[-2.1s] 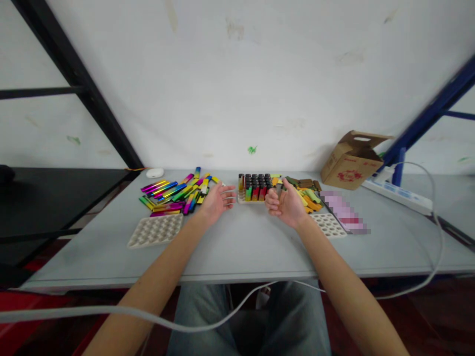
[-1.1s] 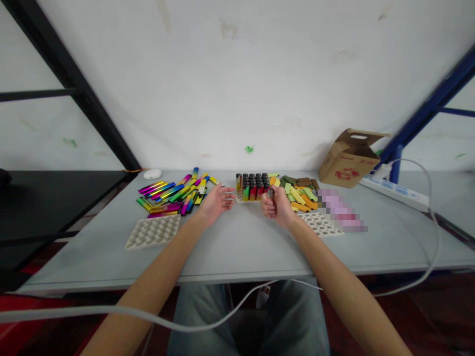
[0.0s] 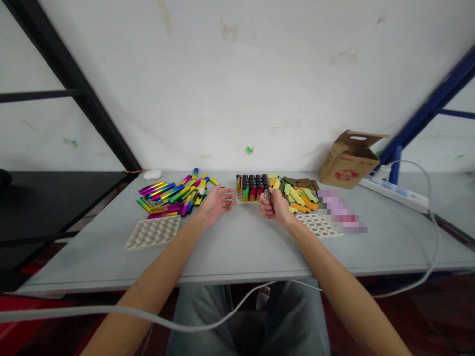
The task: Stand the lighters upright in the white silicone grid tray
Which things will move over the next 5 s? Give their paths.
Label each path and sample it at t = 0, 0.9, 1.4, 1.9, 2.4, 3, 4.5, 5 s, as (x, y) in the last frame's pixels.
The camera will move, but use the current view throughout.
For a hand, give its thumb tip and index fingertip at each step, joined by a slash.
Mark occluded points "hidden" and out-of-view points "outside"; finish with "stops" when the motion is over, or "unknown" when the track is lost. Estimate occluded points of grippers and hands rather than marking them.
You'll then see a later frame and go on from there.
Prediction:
gold metallic lighter: (267, 197) (268, 197) (268, 197) (253, 200) (228, 184) (233, 186) (237, 186) (239, 185)
left hand: (221, 186)/(234, 191) (222, 186)/(234, 191) (220, 185)/(232, 190) (253, 212)/(254, 205) (232, 189)/(230, 188) (235, 191)/(235, 188) (235, 189)/(236, 184) (236, 186)/(239, 177)
right hand: (266, 189)/(268, 203) (267, 187)/(268, 201) (269, 187)/(262, 197) (255, 201)/(254, 198) (253, 205)/(254, 210) (264, 195)/(264, 200) stops

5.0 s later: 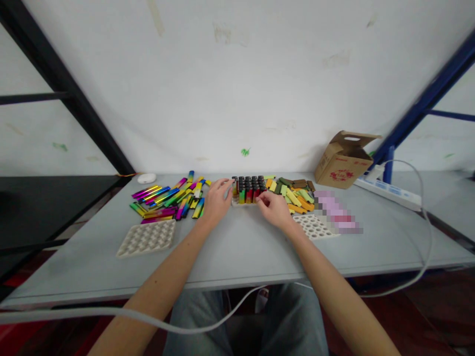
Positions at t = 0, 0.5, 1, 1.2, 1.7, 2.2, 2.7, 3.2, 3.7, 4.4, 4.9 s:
gold metallic lighter: (209, 184) (216, 188) (222, 190) (225, 193) (226, 204) (230, 212) (239, 203) (251, 201) (269, 193) (270, 195) (265, 199)
left hand: (232, 188)/(235, 180) (212, 193)/(218, 183) (210, 203)/(226, 193) (214, 204)/(230, 196) (218, 203)/(232, 203) (228, 215)/(230, 209) (235, 208)/(234, 206) (252, 205)/(249, 204) (240, 196)/(241, 202) (242, 199)/(241, 209) (241, 198)/(240, 208)
right hand: (258, 199)/(258, 205) (257, 203)/(255, 207) (254, 207)/(251, 209) (249, 213)/(246, 204) (249, 210)/(245, 205) (252, 207)/(247, 205) (259, 194)/(251, 196) (250, 199)/(243, 197) (271, 181)/(261, 187) (272, 183)/(272, 205) (264, 188)/(259, 195)

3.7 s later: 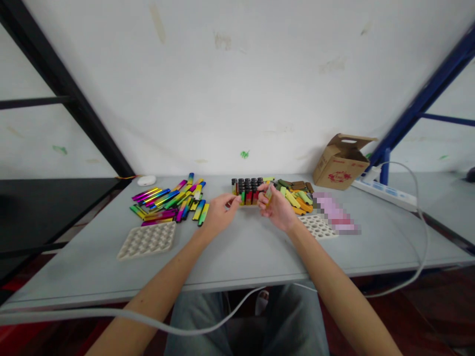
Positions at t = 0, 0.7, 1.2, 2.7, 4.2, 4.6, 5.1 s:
right hand: (271, 183)/(260, 188) (271, 185)/(271, 206) (264, 190)/(258, 196) (268, 189)/(270, 203) (266, 190)/(268, 202) (265, 191)/(266, 203) (265, 191)/(256, 197)

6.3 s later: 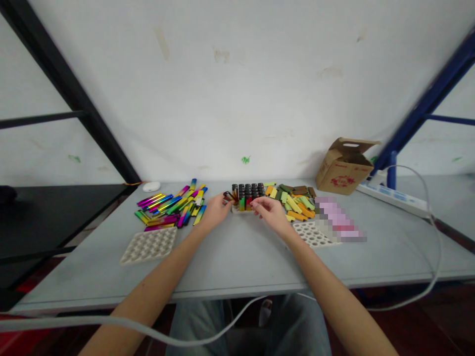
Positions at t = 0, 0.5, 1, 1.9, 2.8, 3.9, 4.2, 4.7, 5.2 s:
green and gold metallic lighter: (200, 215) (200, 215) (200, 215) (200, 215) (202, 221) (218, 217) (230, 230) (238, 206) (258, 197)
gold metallic lighter: hidden hidden hidden (200, 197) (224, 204) stops
left hand: (232, 202)/(233, 201) (233, 202)/(232, 202) (230, 200)/(230, 185) (201, 202)/(198, 195) (222, 212)/(216, 198) (225, 212)/(224, 203) (240, 219)/(238, 212) (224, 203)/(232, 207) (223, 202)/(225, 200)
right hand: (252, 203)/(251, 206) (251, 204)/(251, 208) (251, 204)/(251, 208) (255, 202)/(253, 206) (255, 204)/(252, 208) (253, 214)/(247, 203) (243, 226)/(235, 218) (251, 211)/(245, 209) (264, 196)/(262, 199)

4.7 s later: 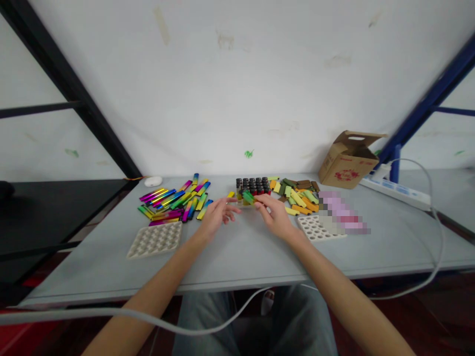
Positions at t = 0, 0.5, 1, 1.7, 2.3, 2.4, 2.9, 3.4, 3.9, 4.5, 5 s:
green and gold metallic lighter: (250, 199) (268, 189) (268, 194) (270, 197) (274, 195) (274, 197) (275, 194) (279, 194) (276, 197) (268, 201) (269, 201)
gold metallic lighter: (230, 196) (229, 198) (228, 204) stops
left hand: (228, 197)/(236, 202) (227, 196)/(228, 194) (233, 209)/(230, 207) (230, 207)/(230, 209) (233, 207)/(233, 204) (236, 208)/(236, 203) stops
right hand: (256, 204)/(250, 203) (269, 190)/(267, 192) (271, 186)/(259, 191) (277, 180)/(264, 193) (276, 182)/(276, 202) (275, 183)/(274, 202) (278, 181)/(273, 198) (281, 183)/(280, 201) (276, 186)/(277, 203) (267, 191)/(270, 206) (267, 191)/(270, 205)

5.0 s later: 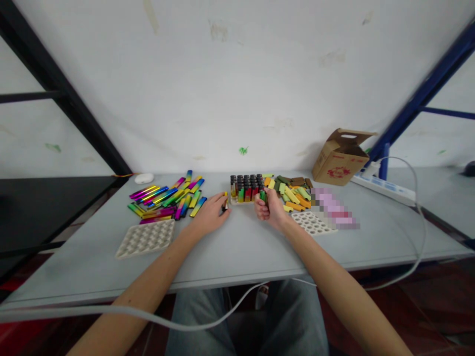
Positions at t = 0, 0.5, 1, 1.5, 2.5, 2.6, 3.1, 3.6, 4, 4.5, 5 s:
green and gold metallic lighter: (263, 198) (262, 198) (263, 197) (251, 203) (239, 203) (233, 200) (228, 192) (232, 194) stops
left hand: (229, 209)/(231, 199) (229, 209)/(231, 199) (229, 209)/(220, 185) (228, 206)/(227, 193) (238, 209)/(238, 205) (236, 204)/(233, 202) (232, 196)/(229, 196) (233, 199)/(232, 199) (231, 199)/(230, 197) (216, 206)/(227, 202) (223, 211)/(224, 211)
right hand: (261, 188)/(264, 202) (261, 190)/(263, 203) (264, 189)/(257, 198) (252, 197)/(248, 197) (245, 201)/(245, 199) (253, 193)/(250, 196) (244, 215)/(243, 219) (244, 217)/(241, 220) (246, 217)/(242, 221) (248, 208)/(247, 210) (249, 207)/(248, 211)

